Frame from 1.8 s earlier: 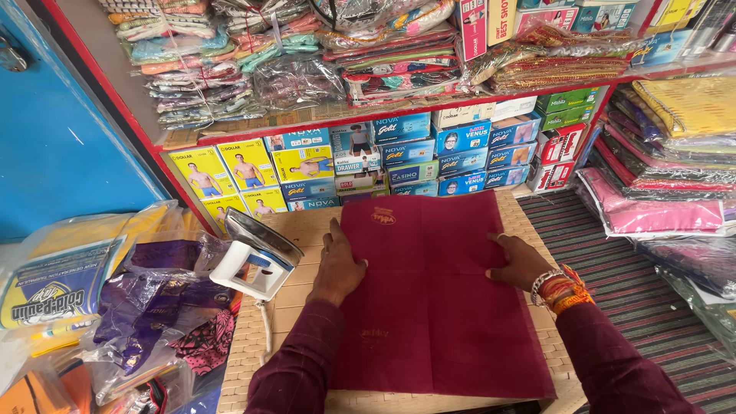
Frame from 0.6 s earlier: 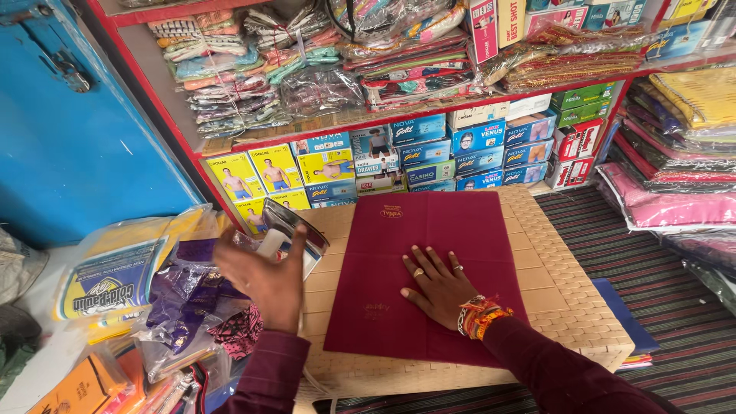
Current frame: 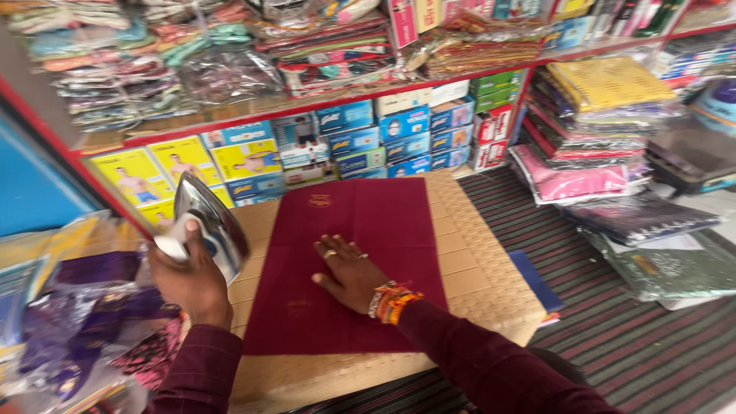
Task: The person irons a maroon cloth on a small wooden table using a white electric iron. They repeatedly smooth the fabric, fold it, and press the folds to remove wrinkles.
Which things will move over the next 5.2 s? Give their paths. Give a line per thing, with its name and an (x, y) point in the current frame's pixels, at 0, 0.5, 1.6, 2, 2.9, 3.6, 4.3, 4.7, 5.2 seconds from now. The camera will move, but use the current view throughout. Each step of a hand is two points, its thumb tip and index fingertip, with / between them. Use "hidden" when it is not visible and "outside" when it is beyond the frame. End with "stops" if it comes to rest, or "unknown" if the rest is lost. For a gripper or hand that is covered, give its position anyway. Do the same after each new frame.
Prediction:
white electric iron: (205, 230) (297, 263) (332, 284) (328, 290) (276, 273) (277, 285) (316, 302) (344, 276) (336, 279)
left hand: (192, 220)/(180, 229) (300, 224)/(276, 243) (341, 244)/(321, 243) (338, 255)/(318, 251) (283, 234)/(261, 239) (291, 243)/(267, 247) (335, 278)/(311, 275) (371, 250)/(346, 249) (364, 252)/(343, 248)
right hand: (317, 276)/(320, 243) (354, 227)/(343, 225) (372, 251)/(376, 228) (369, 252)/(376, 226) (365, 257)/(372, 228) (361, 257)/(368, 228) (402, 258)/(408, 230) (413, 252)/(413, 230) (424, 244)/(415, 224)

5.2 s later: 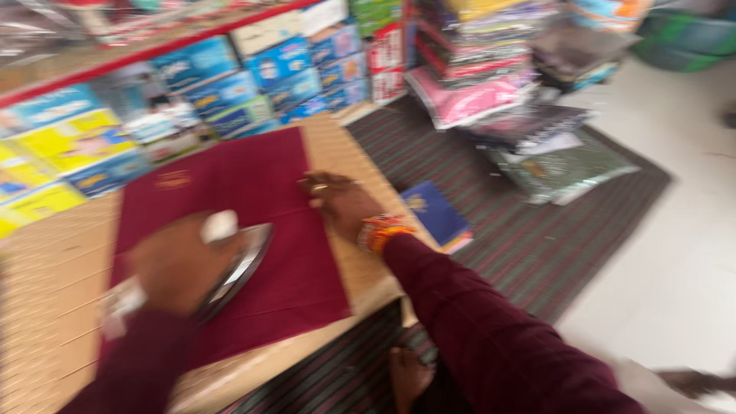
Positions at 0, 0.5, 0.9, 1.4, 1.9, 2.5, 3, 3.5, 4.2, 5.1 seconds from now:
white electric iron: (213, 270) (214, 290) (261, 251) (265, 274) (247, 302) (263, 307) (217, 245) (209, 268) (214, 237) (165, 307)
left hand: (241, 231)/(217, 231) (254, 257)/(229, 249) (306, 226)/(281, 224) (311, 251)/(285, 241) (300, 279)/(280, 270) (306, 287)/(288, 284) (251, 203)/(211, 219) (219, 224)/(194, 225) (224, 197)/(198, 199) (170, 272)/(140, 272)
right hand: (316, 203)/(301, 182) (331, 200)/(309, 186) (331, 203)/(307, 184) (310, 210)/(314, 184) (306, 211)/(311, 183) (308, 212)/(311, 188) (306, 212)/(304, 185) (308, 209)/(305, 182) (311, 208)/(305, 182) (255, 235)/(240, 195)

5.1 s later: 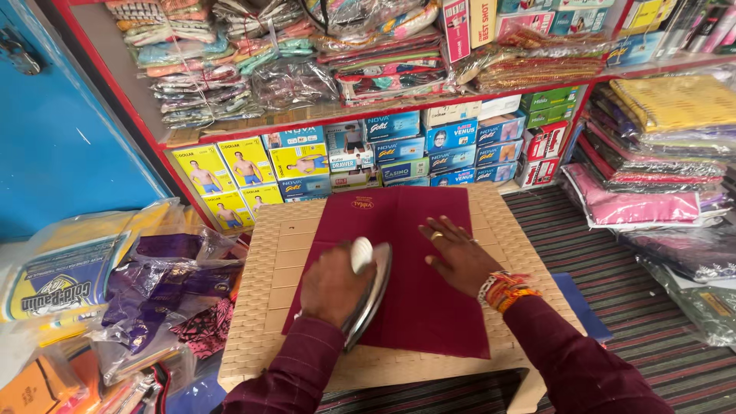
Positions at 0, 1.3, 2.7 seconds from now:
white electric iron: (361, 287) (329, 277) (360, 239)
maroon cloth with gold logo: (393, 267) (397, 298) (408, 293)
left hand: (375, 264)/(352, 256) (341, 250)/(319, 251) (369, 206)/(352, 206)
right hand: (425, 259)/(422, 225) (395, 268)/(394, 241) (393, 248)/(400, 225)

